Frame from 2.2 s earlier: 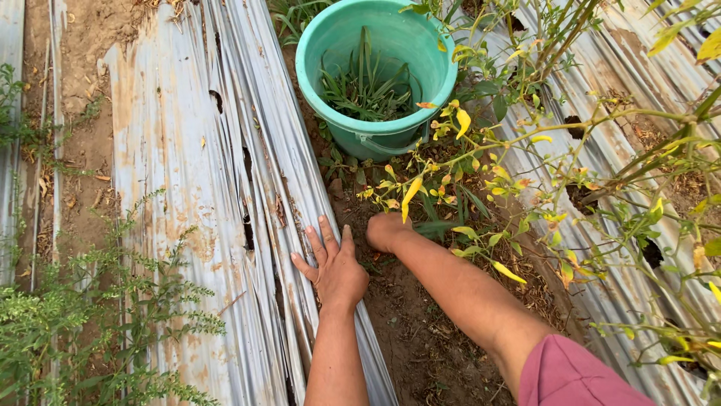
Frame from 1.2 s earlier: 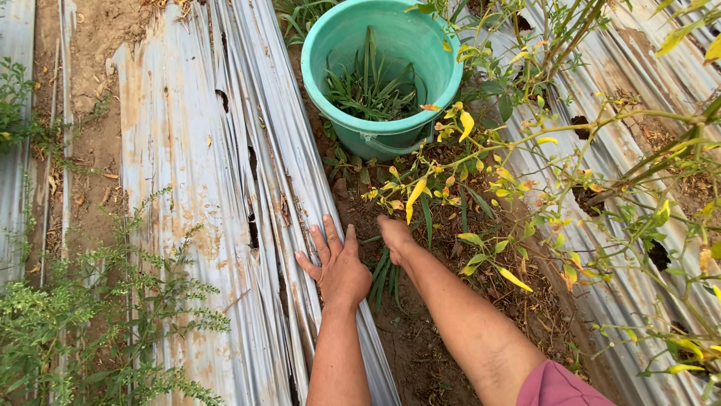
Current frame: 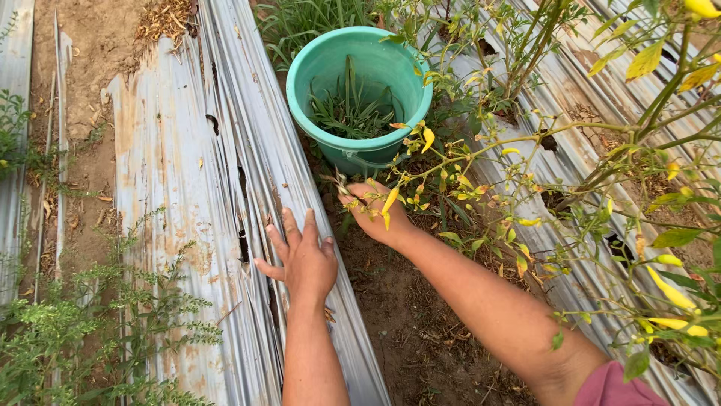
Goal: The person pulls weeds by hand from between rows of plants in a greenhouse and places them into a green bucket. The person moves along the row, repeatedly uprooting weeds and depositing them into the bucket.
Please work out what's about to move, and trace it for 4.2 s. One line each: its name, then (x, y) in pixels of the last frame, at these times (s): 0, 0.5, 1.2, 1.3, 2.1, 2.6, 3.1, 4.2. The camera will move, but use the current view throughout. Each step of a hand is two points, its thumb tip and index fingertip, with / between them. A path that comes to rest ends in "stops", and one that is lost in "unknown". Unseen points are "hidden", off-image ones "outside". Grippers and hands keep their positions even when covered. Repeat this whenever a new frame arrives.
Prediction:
long-bladed grass weed clump: (351, 205) (355, 27) (365, 91) stops
small bunch of tiny weeds: hidden hidden hidden (354, 248) (367, 258) (364, 260) (393, 265) hidden
left hand: (326, 242)/(310, 213) (320, 242)/(297, 211) (318, 283)/(318, 233) (322, 283)/(319, 233) (323, 284)/(326, 229) (328, 280)/(328, 227) (345, 285)/(358, 236) (395, 310)/(412, 280)
right hand: (345, 198)/(345, 194) (351, 63)/(349, 38) (357, 234)/(360, 218) (353, 260)/(352, 240) (370, 257)/(369, 252) (369, 259)/(365, 257) (394, 267)/(391, 262) (450, 281)/(448, 280)

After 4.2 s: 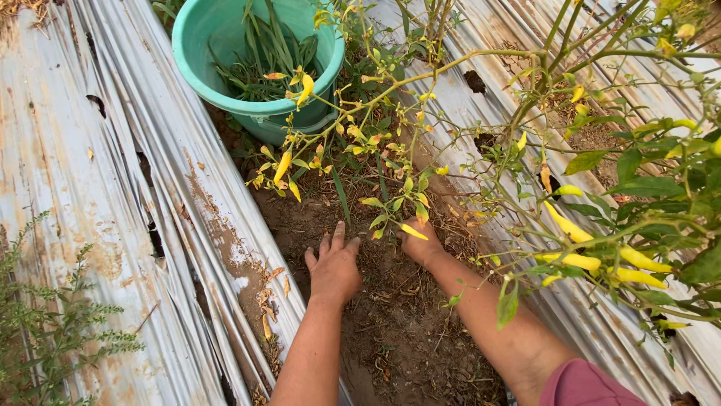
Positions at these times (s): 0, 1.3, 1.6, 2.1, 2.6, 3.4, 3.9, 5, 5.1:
left hand: (343, 273)/(357, 240) (344, 277)/(352, 239) (337, 269)/(345, 232) (323, 258)/(332, 225) (319, 252)/(329, 220) (261, 225)/(252, 187) (235, 243)/(220, 209) (207, 259)/(195, 210) (203, 252)/(190, 208)
right hand: (402, 234)/(401, 234) (401, 231)/(397, 225) (399, 226)/(394, 214) (384, 206)/(386, 195) (385, 204)/(386, 215) (272, 187)/(273, 185) (260, 83)/(267, 50) (246, 159)/(236, 139) (243, 143)/(238, 120)

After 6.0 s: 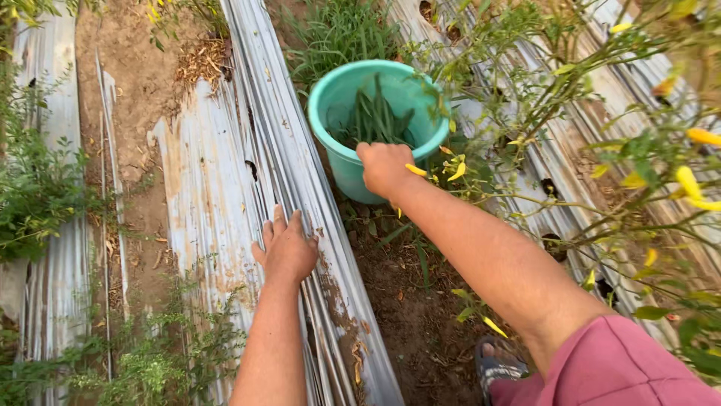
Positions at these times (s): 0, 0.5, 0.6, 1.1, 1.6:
green plastic bucket: (379, 126) (343, 64) (334, 51) (374, 42) (378, 30)
left hand: (315, 243)/(297, 214) (320, 187)/(303, 158) (323, 178)/(308, 149) (331, 162)/(300, 136) (336, 159)/(304, 139)
right hand: (373, 166)/(369, 162) (358, 120)/(356, 117) (356, 113)/(354, 108) (379, 89)/(378, 84) (381, 80)/(378, 77)

